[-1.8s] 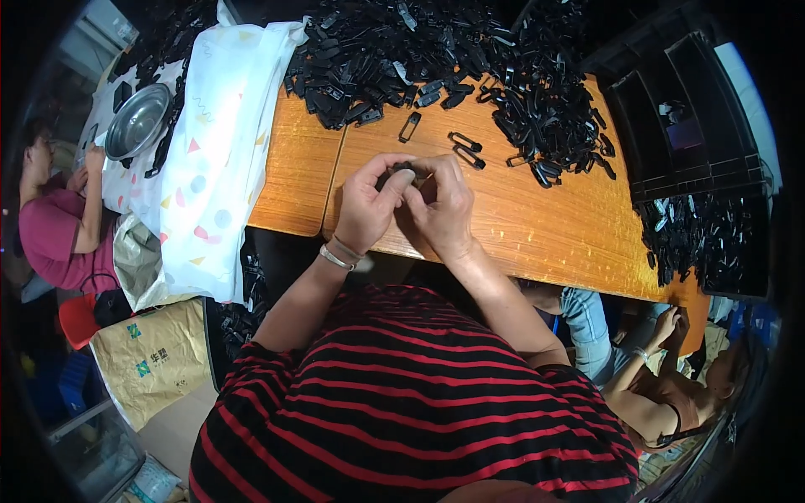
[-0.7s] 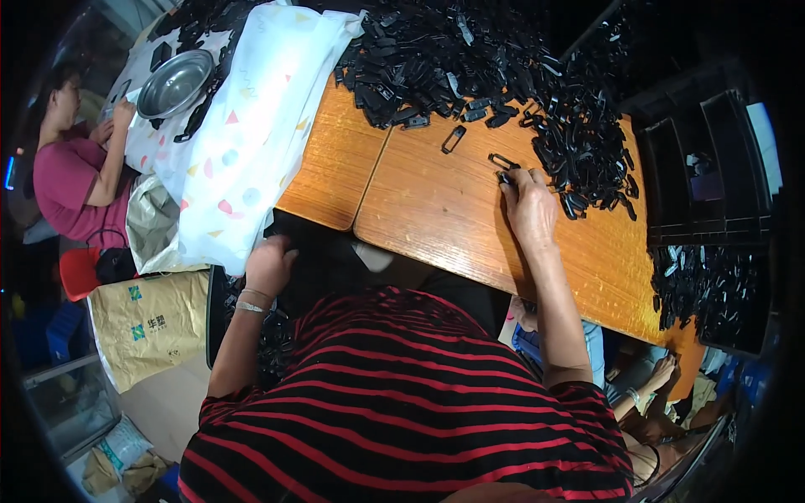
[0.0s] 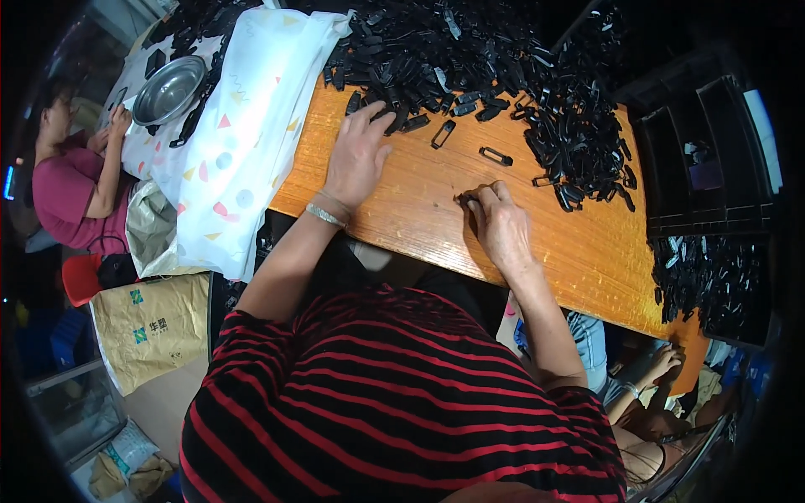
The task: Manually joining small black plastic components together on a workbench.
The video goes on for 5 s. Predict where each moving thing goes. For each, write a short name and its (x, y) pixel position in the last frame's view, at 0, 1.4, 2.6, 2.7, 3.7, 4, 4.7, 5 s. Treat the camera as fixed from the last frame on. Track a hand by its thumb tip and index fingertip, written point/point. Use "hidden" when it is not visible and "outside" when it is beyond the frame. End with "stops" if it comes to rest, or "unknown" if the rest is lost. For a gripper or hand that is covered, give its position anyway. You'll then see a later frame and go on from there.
black plastic open frame: (465, 197) (461, 179) (441, 204) (444, 210) hidden hidden hidden hidden
black plastic open frame: (496, 156) (496, 156) (496, 156) (496, 156) (493, 170) (495, 186) (471, 172) (456, 190)
black plastic cover piece: hidden (449, 180) (434, 192) hidden hidden hidden hidden hidden
black plastic cover piece: hidden (453, 161) (453, 161) (453, 161) (453, 168) (452, 161) (460, 165) (450, 182)
left hand: (386, 144)/(392, 113) (445, 190)/(452, 183) (438, 192)/(444, 193) (441, 190)/(445, 201) (450, 174)/(449, 161) (450, 167)/(451, 157) (454, 176)/(459, 162) (450, 183)/(456, 181)
right hand: (473, 203)/(477, 198) (458, 189)/(464, 180) (430, 210)/(451, 187) (421, 216)/(442, 193) (495, 175)/(500, 170) (497, 189)/(504, 181) (465, 184)/(474, 169) (446, 199)/(464, 179)

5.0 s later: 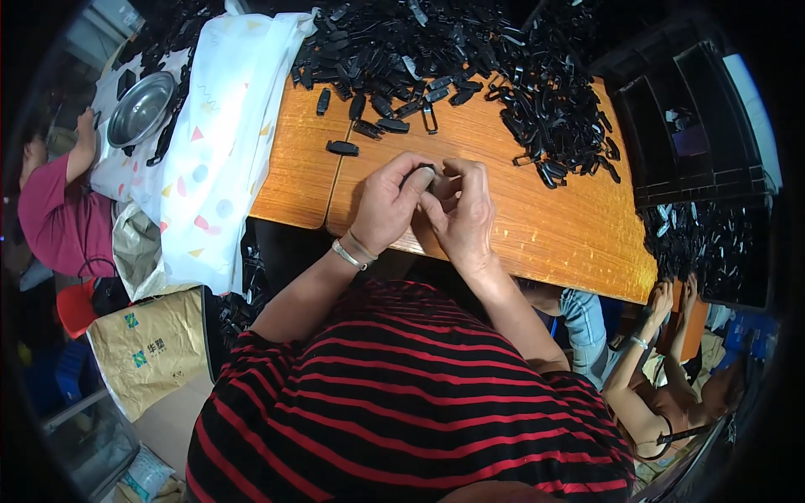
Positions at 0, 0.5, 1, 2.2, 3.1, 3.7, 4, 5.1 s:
black plastic open frame: (429, 118) (429, 118) (429, 105) (401, 154) (400, 174) hidden hidden hidden
black plastic cover piece: (342, 148) (342, 148) (342, 148) (386, 148) (391, 169) hidden hidden hidden
black plastic cover piece: (367, 128) (367, 128) (367, 128) (367, 128) (367, 128) (367, 128) (374, 139) (393, 151)
black plastic open frame: hidden hidden hidden hidden hidden (547, 177) (507, 162) (433, 158)
left hand: (428, 170)/(435, 168) (323, 217)/(324, 230) (325, 172)/(316, 165) (385, 155)/(393, 137) (388, 169)/(400, 169) (367, 145)/(370, 148) (372, 142)/(370, 130) (390, 152)/(393, 141)
right hand: (426, 187)/(442, 165) (370, 224)/(372, 197) (427, 116)/(439, 105) (403, 166)/(408, 147) (390, 188)/(407, 156) (537, 192)/(551, 180) (515, 171)/(520, 163) (436, 169)/(442, 157)

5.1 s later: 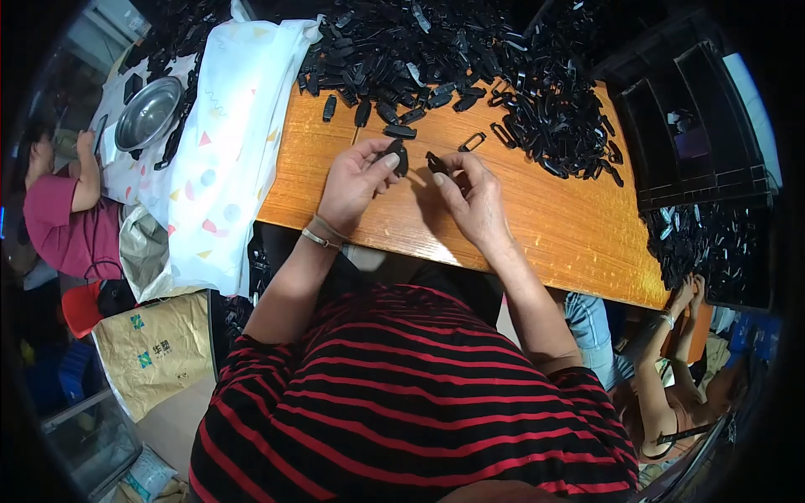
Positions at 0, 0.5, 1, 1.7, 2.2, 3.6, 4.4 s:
black plastic cover piece: (398, 157) (412, 158) (404, 188) hidden hidden hidden hidden
black plastic cover piece: (400, 131) (400, 131) (400, 131) (400, 131) (405, 136) (415, 153) hidden
black plastic open frame: (436, 163) (423, 164) (410, 194) hidden hidden hidden hidden
black plastic open frame: (472, 142) (472, 142) (472, 142) (469, 145) (480, 151) (429, 163) hidden
left hand: (394, 158)/(398, 147) (405, 166)/(410, 147) (397, 168)/(413, 176) (269, 260)/(263, 255) (397, 140)/(403, 124) (418, 169)/(423, 151) (381, 129)/(378, 123)
right hand: (440, 175)/(445, 163) (423, 174)/(428, 159) (395, 199)/(415, 156) (473, 159)/(465, 143) (473, 159)/(470, 142) (426, 174)/(432, 160) (461, 161)/(473, 142)

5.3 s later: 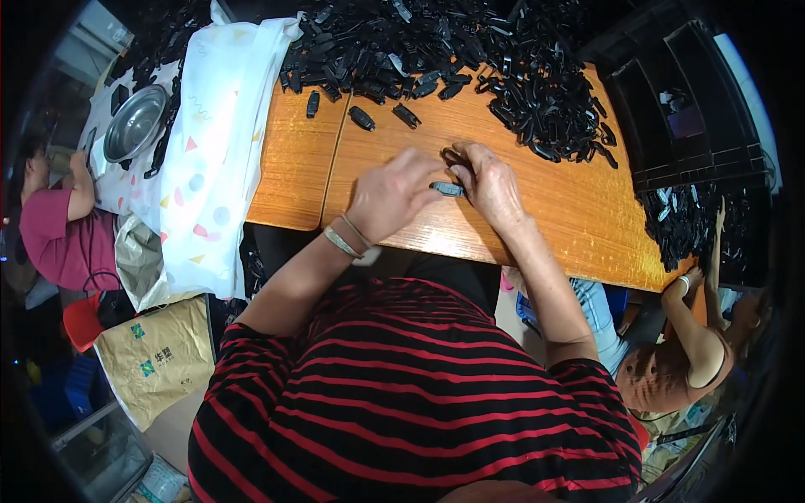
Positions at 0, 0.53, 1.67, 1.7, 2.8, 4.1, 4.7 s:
black plastic open frame: (453, 158) (448, 155) (434, 156) (433, 157) (409, 189) hidden hidden
black plastic cover piece: (447, 189) (415, 166) (423, 153) (423, 154) (401, 183) hidden hidden
left hand: (432, 186)/(435, 168) (437, 168)/(437, 157) (418, 164)/(421, 149) (418, 164)/(421, 148) (394, 164)/(406, 183) (307, 173)/(314, 168) (287, 54)/(272, 42)
right hand: (459, 165)/(459, 146) (454, 164)/(457, 146) (433, 171)/(436, 155) (432, 171)/(436, 154) (385, 204)/(401, 173) (475, 110)/(487, 90) (460, 29)/(478, 22)

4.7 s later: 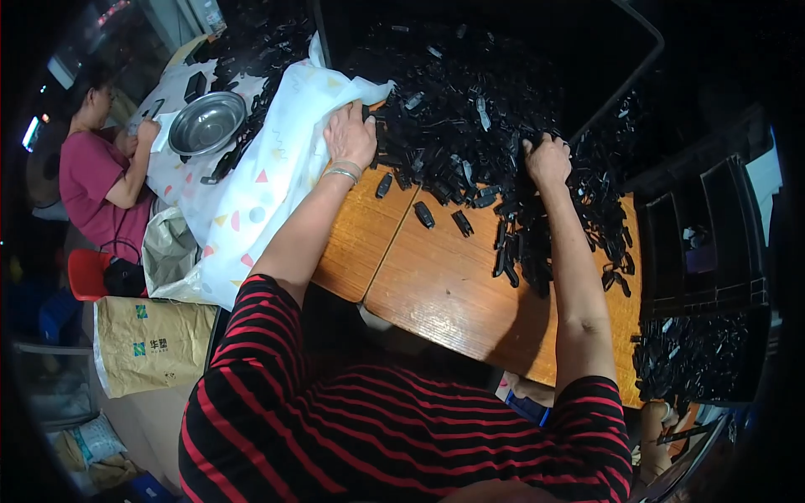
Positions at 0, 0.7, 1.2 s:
heap of black plastic pieces: (453, 132) (454, 144) (445, 182)
left hand: (369, 118)/(358, 100) (406, 115)/(397, 105) (407, 149)/(403, 135)
right hand: (525, 141)/(543, 136) (506, 130)/(519, 132) (486, 154)/(495, 150)

